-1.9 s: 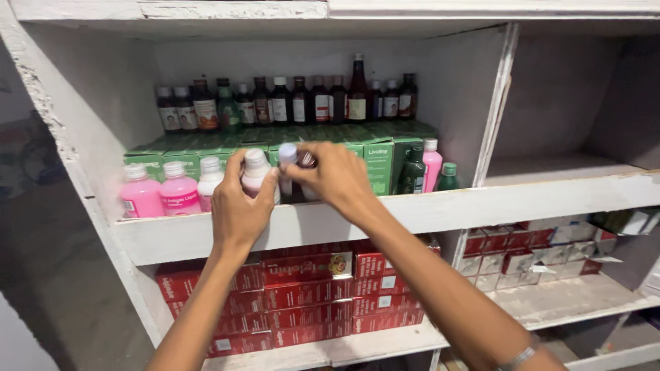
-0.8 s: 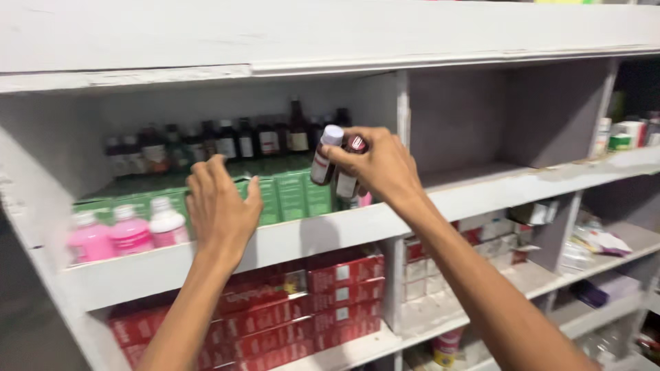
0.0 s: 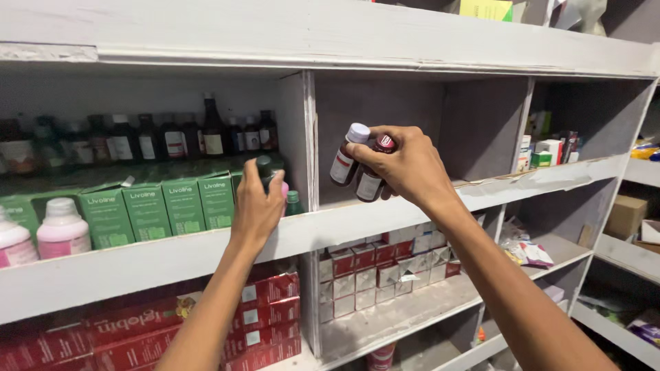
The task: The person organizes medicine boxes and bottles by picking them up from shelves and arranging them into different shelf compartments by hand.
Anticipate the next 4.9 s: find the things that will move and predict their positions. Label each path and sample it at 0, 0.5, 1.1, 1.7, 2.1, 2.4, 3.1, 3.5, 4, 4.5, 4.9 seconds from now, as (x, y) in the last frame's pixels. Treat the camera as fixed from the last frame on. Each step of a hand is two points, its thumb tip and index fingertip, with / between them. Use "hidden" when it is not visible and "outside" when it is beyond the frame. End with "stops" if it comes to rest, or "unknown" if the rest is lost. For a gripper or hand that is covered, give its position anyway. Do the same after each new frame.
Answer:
small brown bottle with white cap: (348, 156) (357, 158) (347, 168) (526, 262) outside outside outside outside outside outside outside
small brown bottle with red cap: (373, 171) (380, 173) (362, 183) (607, 332) hidden outside outside outside outside outside outside
tall dark green bottle: (265, 173) (299, 192) (268, 177) (507, 285) outside outside outside outside outside outside outside
small green bottle: (293, 204) (291, 204) (290, 203) (415, 274) outside outside hidden hidden outside outside outside
left hand: (279, 175)/(267, 168) (305, 203)/(297, 190) (300, 182)/(285, 170) (523, 246)/(494, 231) outside outside outside outside outside outside outside
right hand: (347, 147)/(358, 144) (358, 150)/(365, 144) (342, 160)/(357, 152) (536, 274)/(551, 240) outside outside outside outside outside outside outside

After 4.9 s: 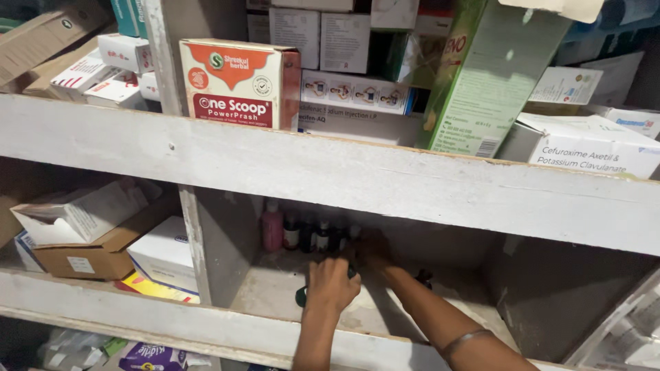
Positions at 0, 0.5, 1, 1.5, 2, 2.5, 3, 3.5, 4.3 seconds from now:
small brown bottle with red cap: (423, 280) (414, 294) (369, 247) (366, 243) stops
tall dark green bottle: (338, 276) (337, 274) (333, 273) (333, 274) (337, 272) (341, 267) (371, 276) (398, 251) (395, 241)
small green bottle: (303, 296) (303, 295) (302, 298) (299, 297) (359, 263) (381, 248) stops
left hand: (356, 277)/(346, 266) (354, 276)/(345, 254) (348, 276)/(340, 256) (350, 276)/(337, 261) (356, 272)/(333, 274) (346, 285)/(333, 275) (369, 273)/(360, 256) (351, 271)/(342, 269) outside
right hand: (337, 252)/(348, 247) (407, 307)/(414, 294) (359, 245)/(366, 237) (364, 262)/(370, 250) (358, 278)/(359, 271) (379, 248)/(383, 246) (368, 300)/(371, 277) (400, 251)/(402, 245) outside

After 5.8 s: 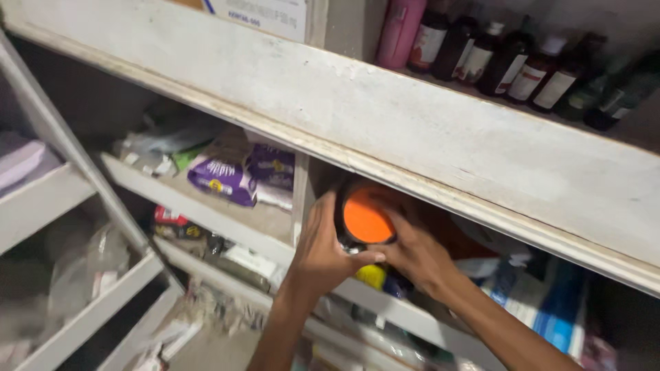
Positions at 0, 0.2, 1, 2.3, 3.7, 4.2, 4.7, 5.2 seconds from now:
jar with orange lid: (367, 218) (395, 272) outside hidden hidden hidden hidden hidden
left hand: (376, 253)/(330, 194) (412, 315)/(367, 207) outside unknown
right hand: (376, 257)/(380, 227) (400, 293)/(401, 230) outside unknown

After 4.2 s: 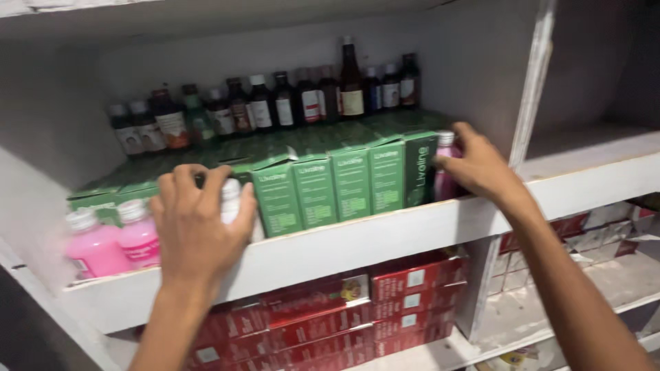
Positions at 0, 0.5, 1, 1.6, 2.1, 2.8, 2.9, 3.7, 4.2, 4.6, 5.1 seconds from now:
pale pink bottle with dosing cap: (239, 212) (234, 217) (290, 216) (321, 197) (333, 194) (337, 199) (337, 199) (333, 200) (359, 248) outside hidden
white bottle with pink label: (209, 242) (188, 239) (249, 240) (275, 227) (285, 219) (287, 223) (286, 225) (274, 212) (290, 252) outside hidden
bright pink bottle with white cap: (447, 167) (447, 176) (380, 191) (361, 199) (384, 169) (378, 185) (377, 185) (371, 189) (397, 234) outside hidden
left hand: (249, 195)/(224, 176) (236, 188)/(214, 178) (297, 184)/(279, 182) (332, 142)/(309, 153) (345, 125)/(319, 135) (349, 128)/(322, 138) (349, 132)/(322, 142) (336, 226)/(276, 184) (349, 278)/(306, 226) outside/(614, 271) unknown
right hand: (436, 158)/(448, 127) (443, 153)/(454, 135) (393, 162)/(404, 128) (365, 180)/(376, 157) (395, 138)/(412, 110) (339, 233)/(375, 134) (332, 231)/(377, 134) (334, 234)/(374, 143) (350, 292)/(404, 185) outside unknown

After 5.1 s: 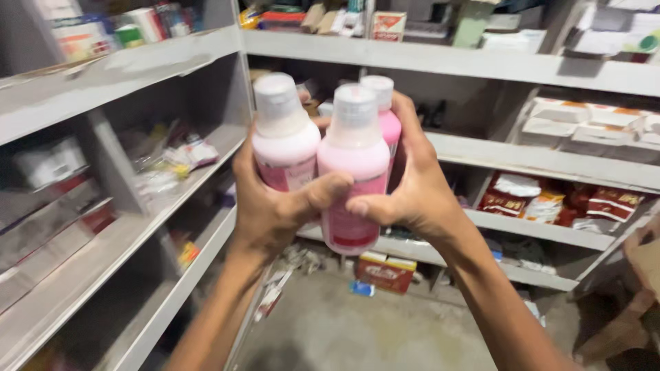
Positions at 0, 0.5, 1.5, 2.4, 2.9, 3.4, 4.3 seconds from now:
pale pink bottle with dosing cap: (354, 171) (445, 91) (428, 130) (432, 127) (430, 127) (471, 124) (459, 119)
white bottle with pink label: (285, 144) (425, 68) (426, 118) (426, 115) (423, 115) (423, 118) (481, 132)
bright pink bottle with white cap: (384, 122) (463, 83) (435, 128) (447, 125) stops
left hand: (347, 181)/(304, 95) (440, 92)/(431, 69) (434, 130)/(419, 124) (440, 125)/(419, 120) (436, 122)/(413, 118) (423, 128)/(413, 118) (453, 127)/(434, 125)
right hand: (345, 209)/(364, 91) (438, 105)/(461, 63) (428, 138)/(432, 121) (438, 134)/(445, 128) (426, 133)/(427, 121) (461, 131)/(463, 134) (472, 138)/(471, 142)

